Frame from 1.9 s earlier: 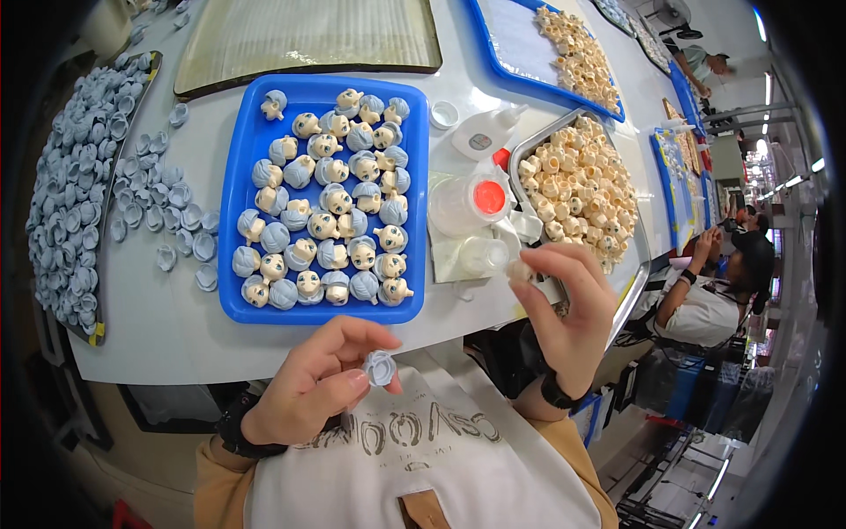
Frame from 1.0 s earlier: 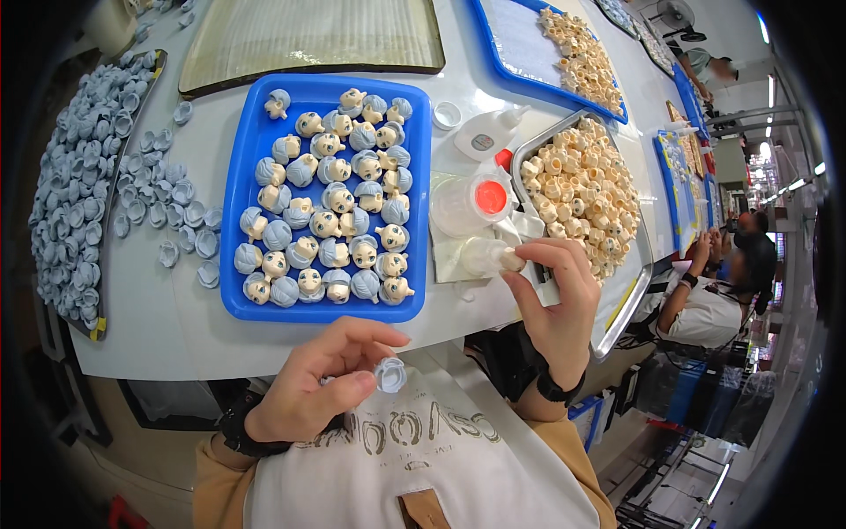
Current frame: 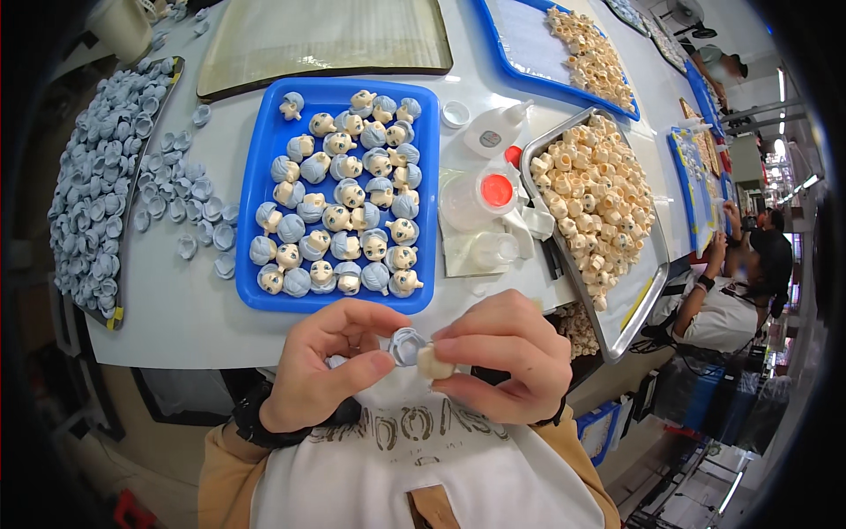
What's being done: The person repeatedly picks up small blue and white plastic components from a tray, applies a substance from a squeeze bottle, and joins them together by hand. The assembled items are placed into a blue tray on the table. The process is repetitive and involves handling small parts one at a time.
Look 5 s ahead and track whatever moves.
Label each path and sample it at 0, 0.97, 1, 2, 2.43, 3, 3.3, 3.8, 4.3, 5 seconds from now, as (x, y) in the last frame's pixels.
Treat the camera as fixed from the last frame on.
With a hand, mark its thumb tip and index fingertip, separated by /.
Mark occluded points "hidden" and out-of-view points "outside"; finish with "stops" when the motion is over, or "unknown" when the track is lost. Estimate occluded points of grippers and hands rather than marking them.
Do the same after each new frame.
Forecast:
cream doll head: (434, 361) hidden hidden hidden (327, 181) stops
light blue doll hair cap: (407, 346) hidden hidden hidden hidden (315, 184) stops
cream doll head: hidden hidden hidden hidden (627, 278) (415, 376) (424, 358) (419, 354) (516, 255) (519, 256)
light blue doll hair cap: hidden hidden hidden (198, 338) (291, 349) (399, 370) (401, 360) (400, 358) (391, 341) (383, 333)
left hand: (390, 359)/(398, 319) (385, 384)/(389, 319) (380, 386)/(382, 318) (185, 359)/(185, 264) (275, 363)/(304, 333) (399, 393)/(418, 346) (390, 375)/(416, 340) (392, 375)/(415, 336) (375, 360)/(396, 313) (371, 361)/(377, 311)
right hand: (440, 376)/(443, 350) (391, 389)/(381, 341) (387, 386)/(375, 337) (608, 314)/(616, 291) (625, 287)/(632, 270) (399, 386)/(411, 353) (404, 375)/(412, 337) (428, 365)/(417, 331) (518, 271)/(520, 244) (514, 275)/(526, 252)

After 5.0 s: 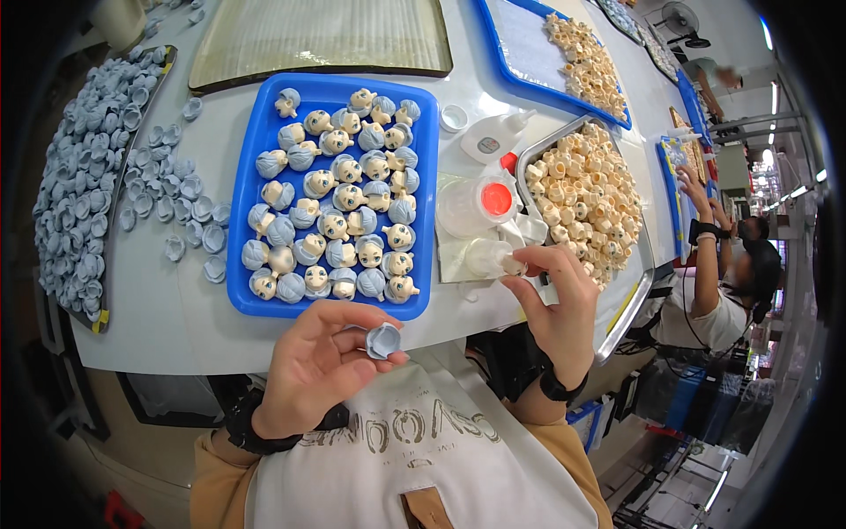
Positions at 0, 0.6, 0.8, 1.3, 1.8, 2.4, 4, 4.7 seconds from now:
cream doll head: (514, 263) (437, 362) (421, 370) (411, 386) (260, 113) (278, 128) stops
light blue doll hair cap: (382, 340) (405, 353) (404, 362) (307, 225) (246, 114) (276, 134) stops
left hand: (369, 369)/(375, 317) (392, 376)/(402, 323) (392, 380)/(407, 329) (399, 390)/(401, 309) (268, 130)/(270, 105) (195, 260)/(156, 151) (194, 178)/(190, 169) (131, 135)/(149, 141)
right hand: (509, 281)/(522, 259) (430, 382)/(438, 356) (422, 390)/(418, 355) (389, 404)/(401, 357) (484, 423)/(515, 323) (536, 385)/(528, 310) (483, 373)/(486, 318) (636, 307)/(642, 290)

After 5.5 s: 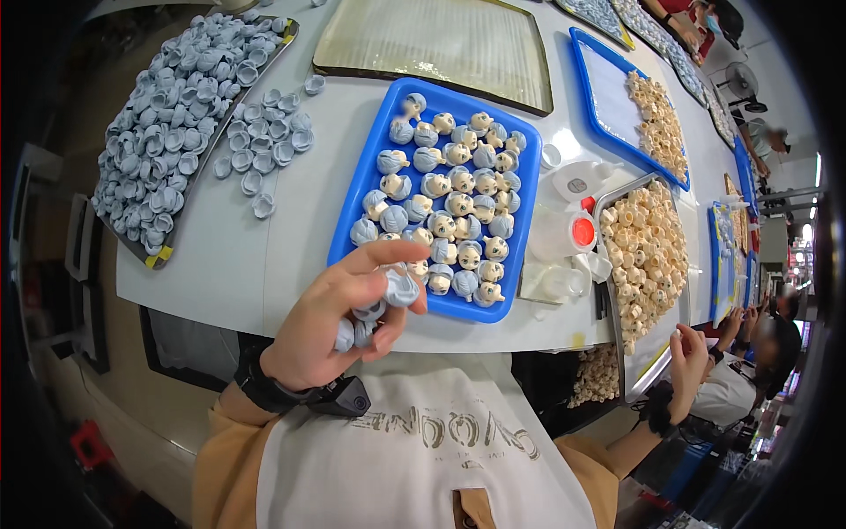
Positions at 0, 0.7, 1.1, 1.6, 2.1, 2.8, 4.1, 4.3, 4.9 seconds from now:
cream doll head: hidden (560, 364) (584, 290) (575, 290) (584, 296) (489, 364) (427, 112) (423, 112) (438, 121)
light blue doll hair cap: (398, 286) (443, 336) (448, 345) (444, 343) (458, 341) (471, 361) hidden hidden hidden
left hand: (381, 270)/(420, 257) (430, 348)/(441, 311) (440, 347)/(462, 311) (432, 339)/(458, 312) (449, 346)/(466, 321) (478, 360)/(479, 319) (423, 121)/(417, 100) (407, 120)/(420, 88) (423, 197)/(400, 269)
right hand: (674, 339)/(680, 327) (543, 384)/(568, 348) (577, 299)/(595, 278) (571, 297)/(587, 282) (569, 311)/(594, 295) (474, 392)/(501, 338) (729, 480)/(704, 513) (696, 491)/(663, 519) (660, 336)/(670, 317)

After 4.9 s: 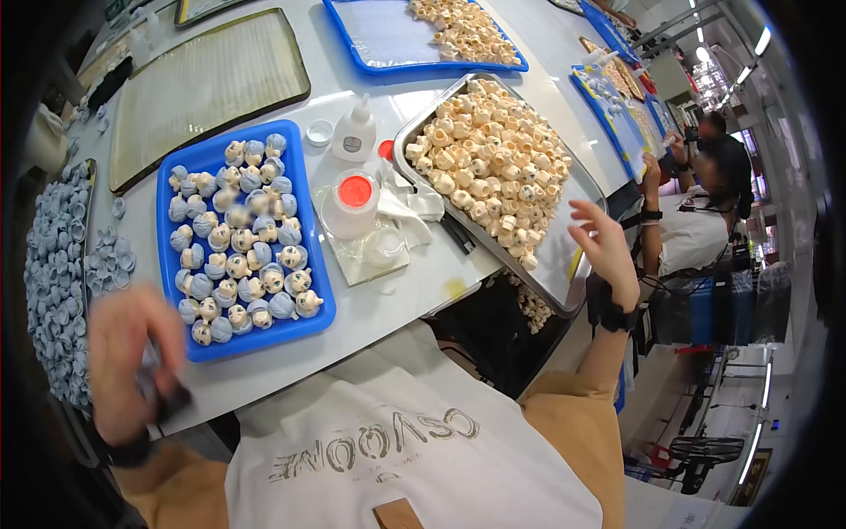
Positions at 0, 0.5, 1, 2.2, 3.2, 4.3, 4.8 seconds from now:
cream doll head: hidden hidden (300, 387) (390, 244) (348, 338) (306, 385) (168, 224)
light blue doll hair cap: hidden (242, 386) (258, 385) (274, 375) (280, 369) (292, 388) (157, 229)
left hand: (124, 303)/(166, 353) (238, 385)/(273, 363) (272, 386)/(295, 365) (279, 391)/(291, 352) (276, 381)/(287, 343) (301, 390)/(314, 364) (177, 250)/(169, 231)
right hand: (568, 218)/(568, 192) (572, 189)/(573, 181) (329, 410)/(292, 380) (398, 257)/(388, 227) (358, 351)/(348, 320) (317, 406)/(296, 358) (318, 446)/(269, 349)

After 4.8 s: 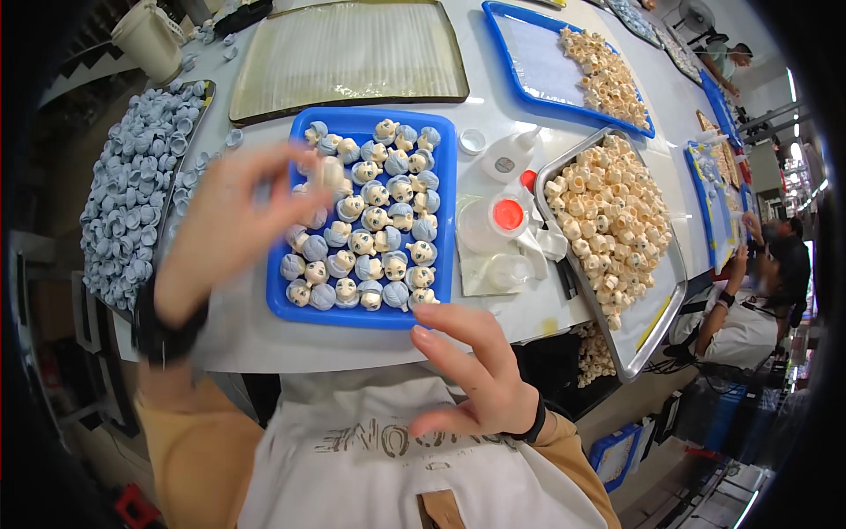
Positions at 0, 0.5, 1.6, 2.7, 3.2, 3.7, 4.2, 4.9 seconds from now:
cream doll head: (329, 173) hidden (361, 132) stops
light blue doll hair cap: (315, 173) hidden (350, 135) stops
cream doll head: hidden hidden (402, 390) (528, 272) (533, 278) (424, 372) (413, 372) (341, 365)
light blue doll hair cap: hidden hidden (391, 380) (403, 370) (389, 359) (400, 365) (399, 370) hidden
light blue doll hair cap: hidden hidden hidden (360, 381) (347, 366) (352, 370) (361, 372) (285, 364)
left hand: (331, 202)/(323, 179) (336, 172)/(341, 145) (393, 394)/(420, 362) (401, 394)/(418, 355) (383, 380)/(388, 334) (407, 397)/(397, 346) (412, 389)/(398, 324) (338, 385)/(341, 355)
right hand: (409, 430)/(414, 332) (657, 325)/(668, 304) (413, 396)/(399, 374) (533, 286)/(539, 262) (538, 291)/(549, 272) (432, 391)/(435, 356) (409, 402)/(408, 345) (369, 425)/(350, 348)

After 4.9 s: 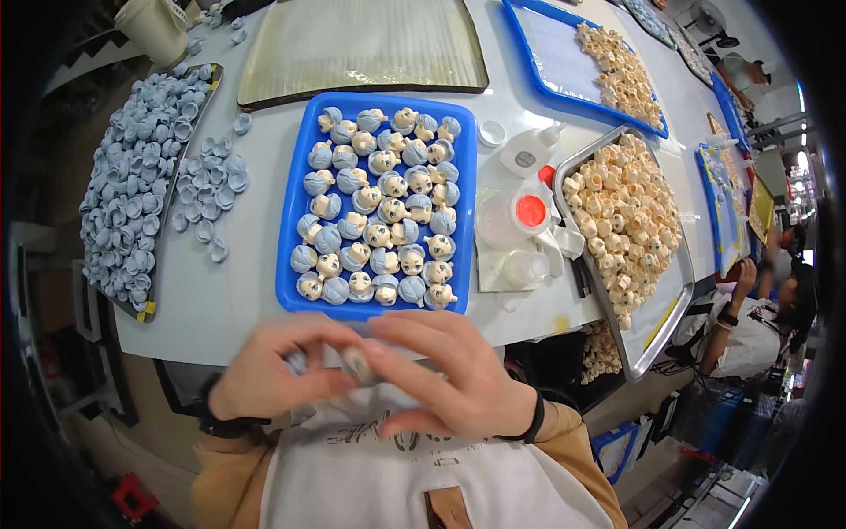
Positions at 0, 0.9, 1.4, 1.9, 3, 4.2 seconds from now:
cream doll head: (357, 362) (348, 247) (347, 189) stops
cream doll head: hidden hidden (672, 303) (519, 369) (552, 273) (456, 366)
light blue doll hair cap: hidden hidden hidden (367, 353) (386, 357) (426, 357)
light blue doll hair cap: (296, 360) hidden hidden (337, 353) (351, 362) (373, 361)
left hand: (353, 383)/(356, 351) (345, 218)/(337, 195) (348, 205)/(323, 190) (328, 289)/(371, 300) (379, 369)/(398, 338) (419, 382)/(422, 329)
right hand: (385, 426)/(370, 346) (654, 293)/(658, 285) (672, 304)/(677, 295) (512, 395)/(518, 365) (560, 288)/(564, 261) (463, 381)/(465, 350)

